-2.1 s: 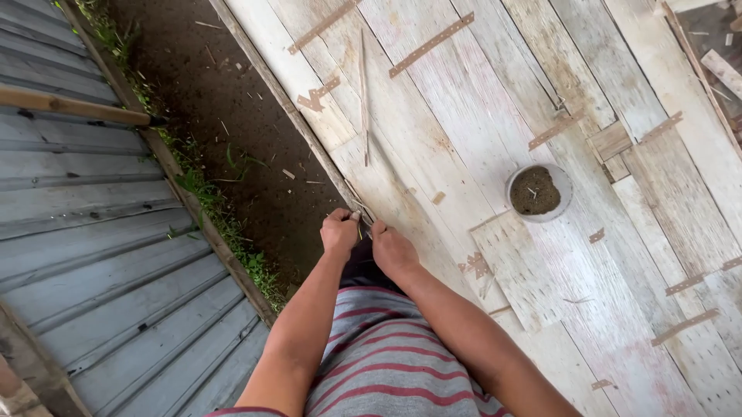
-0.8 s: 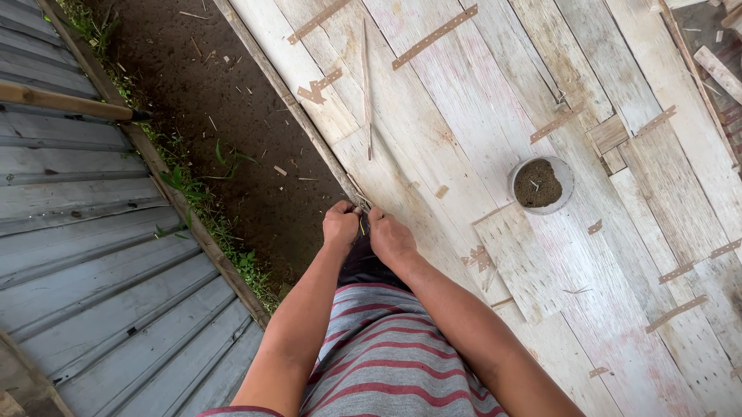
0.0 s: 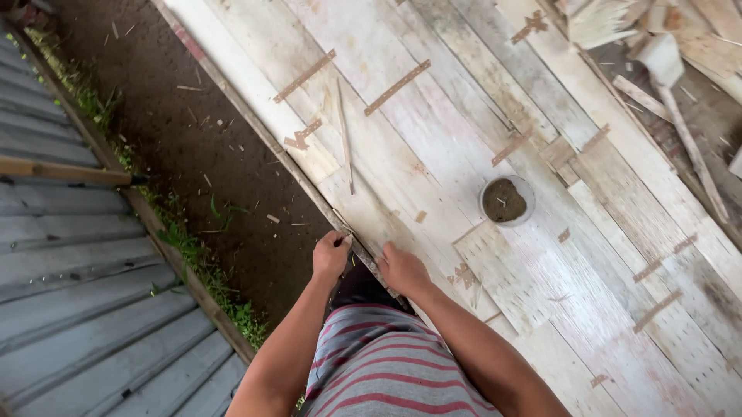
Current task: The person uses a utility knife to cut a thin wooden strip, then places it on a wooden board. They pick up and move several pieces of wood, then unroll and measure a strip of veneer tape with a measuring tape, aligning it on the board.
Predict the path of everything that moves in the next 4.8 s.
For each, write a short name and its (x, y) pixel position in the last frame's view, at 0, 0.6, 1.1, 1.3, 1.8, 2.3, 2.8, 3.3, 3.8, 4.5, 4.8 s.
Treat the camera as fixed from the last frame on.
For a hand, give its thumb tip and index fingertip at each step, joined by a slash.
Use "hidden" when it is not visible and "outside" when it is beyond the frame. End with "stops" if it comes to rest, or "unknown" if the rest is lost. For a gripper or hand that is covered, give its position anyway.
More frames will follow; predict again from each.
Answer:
red utility knife: (409, 243) (464, 247) (556, 217) (546, 215) (550, 204) (548, 214) (550, 200) (553, 199) (553, 209) (560, 195) (556, 210)
short narrow tan strip: (347, 237) (465, 218) (566, 175) (556, 173) (554, 180) (555, 179) (552, 180) (553, 178) (555, 179) (555, 175) (553, 170)
left hand: (346, 240)/(349, 243) (458, 214)/(459, 216) (555, 163)/(561, 160) (548, 161)/(556, 158) (549, 172)/(552, 167) (549, 174)/(553, 168) (550, 172)/(551, 167) (555, 173)/(553, 163) (551, 176)/(551, 165) (556, 165)/(561, 153) (559, 140)/(563, 140)
right hand: (378, 258)/(387, 260) (476, 219)/(470, 224) (581, 188)/(570, 193) (568, 188)/(560, 194) (564, 183)/(559, 194) (569, 185)/(568, 196) (563, 187)/(566, 195) (557, 184)/(567, 191) (564, 182)/(571, 190) (563, 179)/(572, 190) (572, 176)/(574, 191)

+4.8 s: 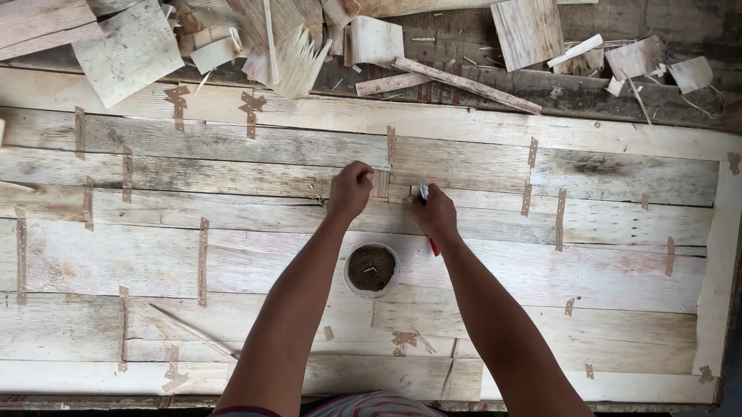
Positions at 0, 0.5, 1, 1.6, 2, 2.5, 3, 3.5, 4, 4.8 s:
red utility knife: (428, 218) (438, 275) (394, 338) (357, 351) stops
speckled rectangular veneer piece: (424, 315) (424, 315) (424, 315) (424, 315) (424, 315) (424, 315) (440, 326) (463, 309) (470, 292) (225, 139)
thin pointed wooden stick: (194, 331) (194, 331) (194, 331) (194, 331) (197, 338) (313, 341) (385, 318) (381, 347) (393, 346) (222, 222)
left hand: (371, 177)/(374, 174) (317, 264)/(320, 259) (343, 346)/(343, 338) (276, 374)/(276, 365) (238, 366)/(234, 360) (313, 350)/(308, 333) (399, 332)/(377, 308) (402, 305)/(396, 311) (405, 295)/(402, 303) (203, 164)/(215, 153)
right hand: (408, 197)/(422, 201) (431, 254)/(438, 255) (387, 328)/(398, 319) (343, 339)/(340, 326) (285, 365)/(283, 352) (398, 339)/(412, 336) (482, 335)/(496, 333) (469, 347)/(480, 345) (462, 350)/(461, 342) (231, 198)/(238, 188)

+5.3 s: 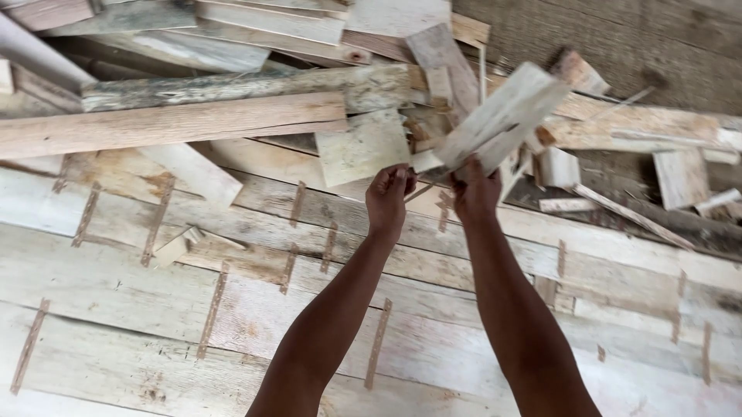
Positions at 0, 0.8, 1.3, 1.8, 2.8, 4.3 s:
thin pointed wooden stick: (423, 189) (462, 109) stops
greenish square veneer piece: (362, 147) (366, 123) stops
small curled white veneer scrap: (425, 161) (399, 160) (381, 159) (412, 137) stops
left hand: (401, 170)/(406, 165) (316, 138)/(308, 139) (358, 169)/(367, 167) (363, 164)/(379, 162) (382, 163)/(391, 172) (406, 202)/(405, 200)
right hand: (471, 150)/(480, 152) (395, 150)/(400, 142) (379, 186)/(373, 176) (407, 171)/(407, 162) (423, 188)/(416, 170) (416, 208)/(417, 207)

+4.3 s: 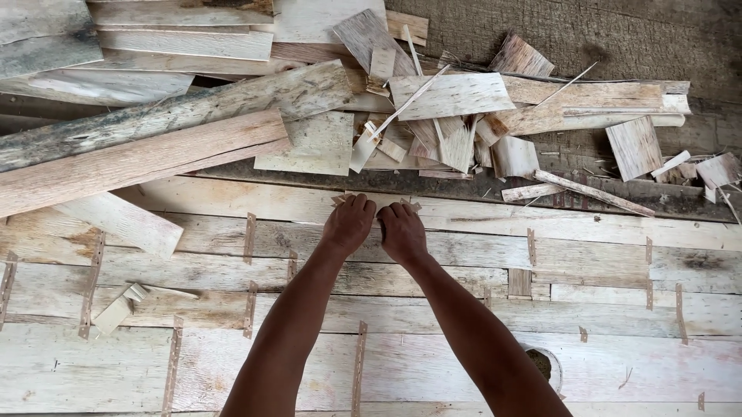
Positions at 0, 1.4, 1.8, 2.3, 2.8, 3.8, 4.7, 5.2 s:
small bunch of veneer scraps: (121, 308) (121, 308) (121, 308) (121, 308) (121, 308) (160, 289) (161, 266) (161, 124)
long pinkish-brown veneer strip: (133, 160) (133, 160) (133, 160) (133, 160) (133, 160) (133, 160) (133, 160) (64, 189)
left hand: (369, 214)/(368, 211) (427, 230)/(424, 211) (423, 245)/(419, 224) (369, 326)/(353, 301) outside (151, 301)/(143, 292) (119, 274)/(126, 280) (55, 202)/(68, 211)
right hand: (380, 219)/(382, 218) (524, 209)/(528, 202) (514, 205)/(509, 178) (403, 307)/(396, 288) (309, 393)/(301, 372) (184, 294)/(182, 293) (127, 274)/(135, 272) (135, 137)/(159, 130)

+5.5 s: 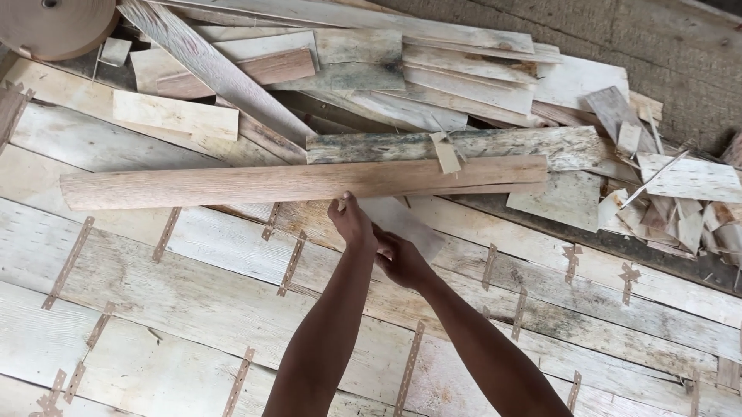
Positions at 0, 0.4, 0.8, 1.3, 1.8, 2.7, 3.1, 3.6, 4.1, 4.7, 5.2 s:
long pinkish-brown veneer strip: (306, 183) (308, 149) (315, 123) (325, 113) (316, 115) (336, 119) stops
wide whitish veneer offcut: (401, 226) (414, 186) (414, 164) (413, 154) (414, 154) (427, 156) stops
long dark-mottled veneer strip: (454, 146) (471, 151) (479, 146) (580, 144) stops
left hand: (349, 192)/(339, 202) (325, 161)/(308, 165) (307, 136)/(280, 139) (284, 137)/(260, 136) (301, 136)/(261, 125) (322, 165)/(318, 164) (389, 182)/(386, 157) (411, 199)/(403, 165) (419, 352)/(409, 313) outside outside
right hand: (375, 251)/(364, 236) (399, 198)/(405, 169) (413, 177)/(414, 155) (388, 184)/(381, 172) (374, 184)/(373, 161) (390, 188)/(391, 177) (410, 203)/(419, 177) (507, 223)/(523, 210) (465, 374)/(490, 349) outside outside

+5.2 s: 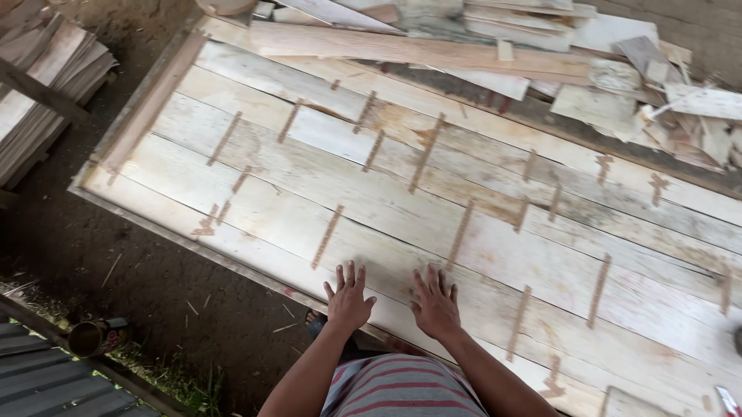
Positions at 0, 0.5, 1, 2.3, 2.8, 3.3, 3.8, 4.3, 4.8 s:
long pinkish-brown veneer strip: (420, 51) (420, 51) (420, 51) (436, 85) (451, 76) stops
left hand: (375, 298)/(362, 267) (254, 255)/(241, 229) (213, 197)/(210, 173) (244, 27)/(248, 39) outside (269, 26)/(276, 33) (215, 28)/(215, 18) (210, 25)/(215, 21) (219, 24)/(225, 23)
right hand: (412, 303)/(414, 272) (308, 246)/(321, 222) (272, 198)/(290, 179) (342, 65)/(348, 84) (336, 14)/(342, 27) (309, 35)/(312, 43) (226, 16)/(236, 4) (226, 26)/(231, 27) (229, 27)/(233, 31)

